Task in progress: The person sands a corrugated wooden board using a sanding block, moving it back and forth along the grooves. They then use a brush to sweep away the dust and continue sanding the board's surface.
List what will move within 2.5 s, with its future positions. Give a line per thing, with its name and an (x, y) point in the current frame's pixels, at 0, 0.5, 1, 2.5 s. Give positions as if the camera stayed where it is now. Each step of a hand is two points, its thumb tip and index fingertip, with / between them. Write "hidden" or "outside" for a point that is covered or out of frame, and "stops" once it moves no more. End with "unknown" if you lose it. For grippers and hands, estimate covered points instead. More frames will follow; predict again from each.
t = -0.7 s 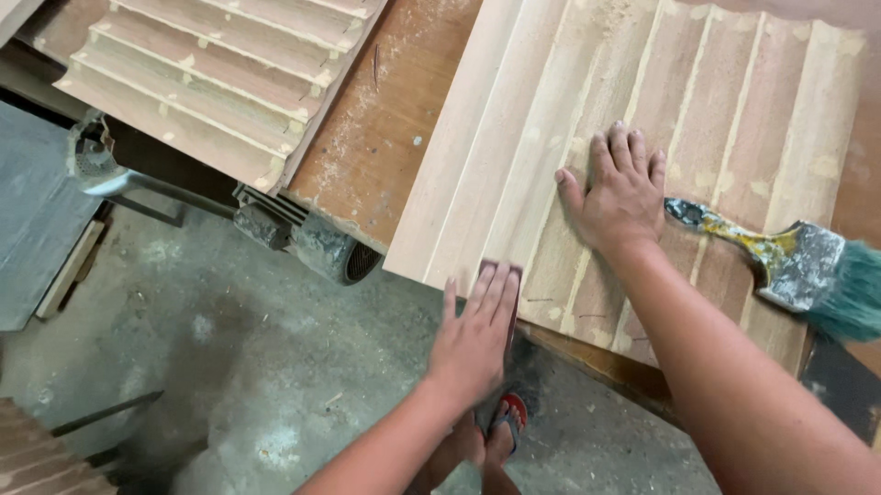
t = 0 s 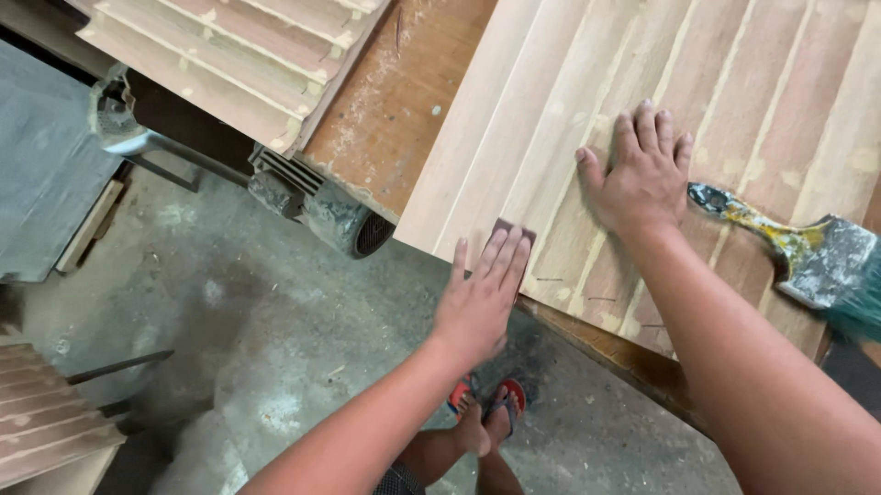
dark red sanding block: (508, 252) (499, 267) (518, 241) (498, 285)
left hand: (492, 322)/(525, 242) (497, 337)/(520, 255) (568, 354)/(534, 237) (556, 388)/(519, 269)

